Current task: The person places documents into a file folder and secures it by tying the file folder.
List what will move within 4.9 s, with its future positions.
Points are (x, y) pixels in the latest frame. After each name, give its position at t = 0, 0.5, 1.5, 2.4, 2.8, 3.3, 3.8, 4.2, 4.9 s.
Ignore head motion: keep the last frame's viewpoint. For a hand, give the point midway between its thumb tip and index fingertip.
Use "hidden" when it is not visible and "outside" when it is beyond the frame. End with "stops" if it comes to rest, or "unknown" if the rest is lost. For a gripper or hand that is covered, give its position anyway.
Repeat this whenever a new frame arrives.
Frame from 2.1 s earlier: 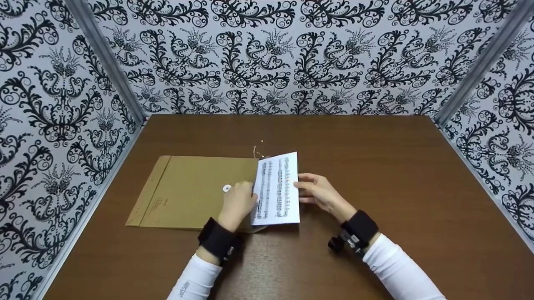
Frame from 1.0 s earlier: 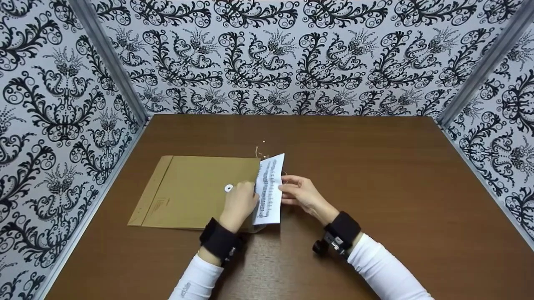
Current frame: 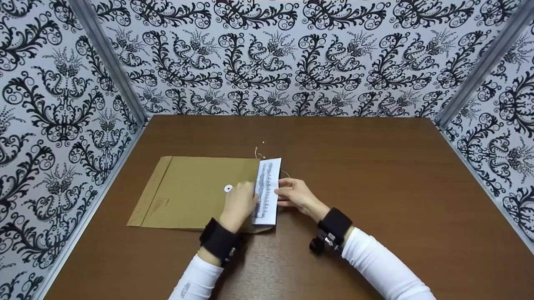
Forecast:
right hand: (276, 190) (269, 190) (260, 190) (254, 188) (251, 190) (252, 190) (257, 197) (269, 195) (264, 207)

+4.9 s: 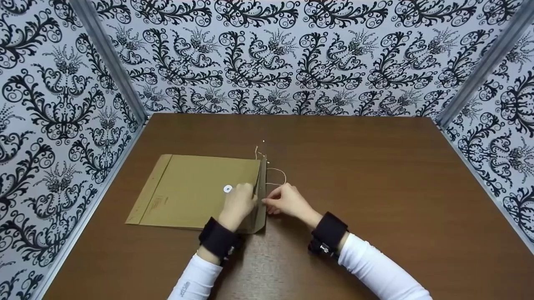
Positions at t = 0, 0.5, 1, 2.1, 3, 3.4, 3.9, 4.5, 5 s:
brown string-tie file envelope: (199, 192) (199, 191) (199, 192) (197, 193) (197, 193) (197, 193) (198, 192) (198, 193) (215, 204)
left hand: (253, 199) (249, 204) (233, 204) (225, 206) (246, 181) (248, 176) (248, 171) (249, 172) (254, 175)
right hand: (264, 206) (266, 206) (261, 204) (254, 226) (255, 225) (255, 226) (255, 225) (258, 226) (274, 224)

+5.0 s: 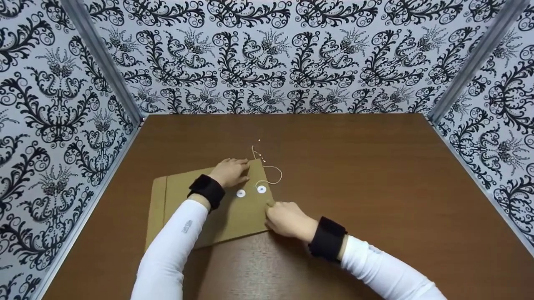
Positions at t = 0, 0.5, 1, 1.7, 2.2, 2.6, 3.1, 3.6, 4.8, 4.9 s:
brown string-tie file envelope: (212, 203) (233, 221) (264, 223) (298, 217) (305, 212) stops
left hand: (250, 174) (259, 178) (265, 181) (270, 182) (272, 181) (274, 176) (293, 169) (288, 171) stops
right hand: (271, 221) (293, 214) (307, 201) (309, 178) (308, 175) unknown

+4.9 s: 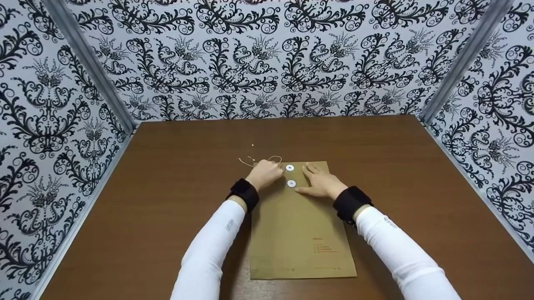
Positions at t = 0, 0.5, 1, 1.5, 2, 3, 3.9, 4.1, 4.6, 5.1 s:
left hand: (279, 175) (274, 178) (272, 188) (274, 202) (276, 215) (300, 224) (294, 205) (285, 195) (284, 185) (285, 185)

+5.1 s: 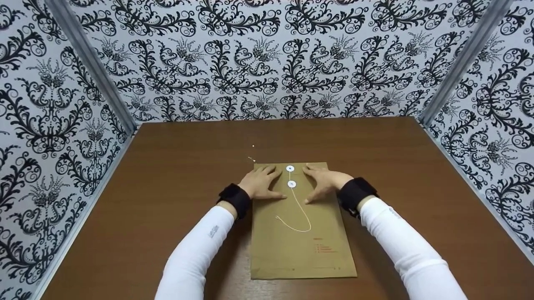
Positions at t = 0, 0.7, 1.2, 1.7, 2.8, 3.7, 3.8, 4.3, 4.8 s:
right hand: (306, 187) (302, 210) (301, 208) (308, 206) (319, 172) (305, 162) (303, 162) (294, 161) (289, 162)

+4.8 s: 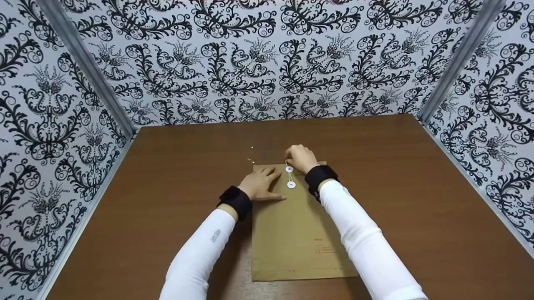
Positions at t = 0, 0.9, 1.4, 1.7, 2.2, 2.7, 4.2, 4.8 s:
left hand: (284, 186) (284, 186) (284, 187) (284, 186) (282, 181) (291, 174) (272, 183) (268, 192)
right hand: (288, 163) (298, 168) (305, 182) stops

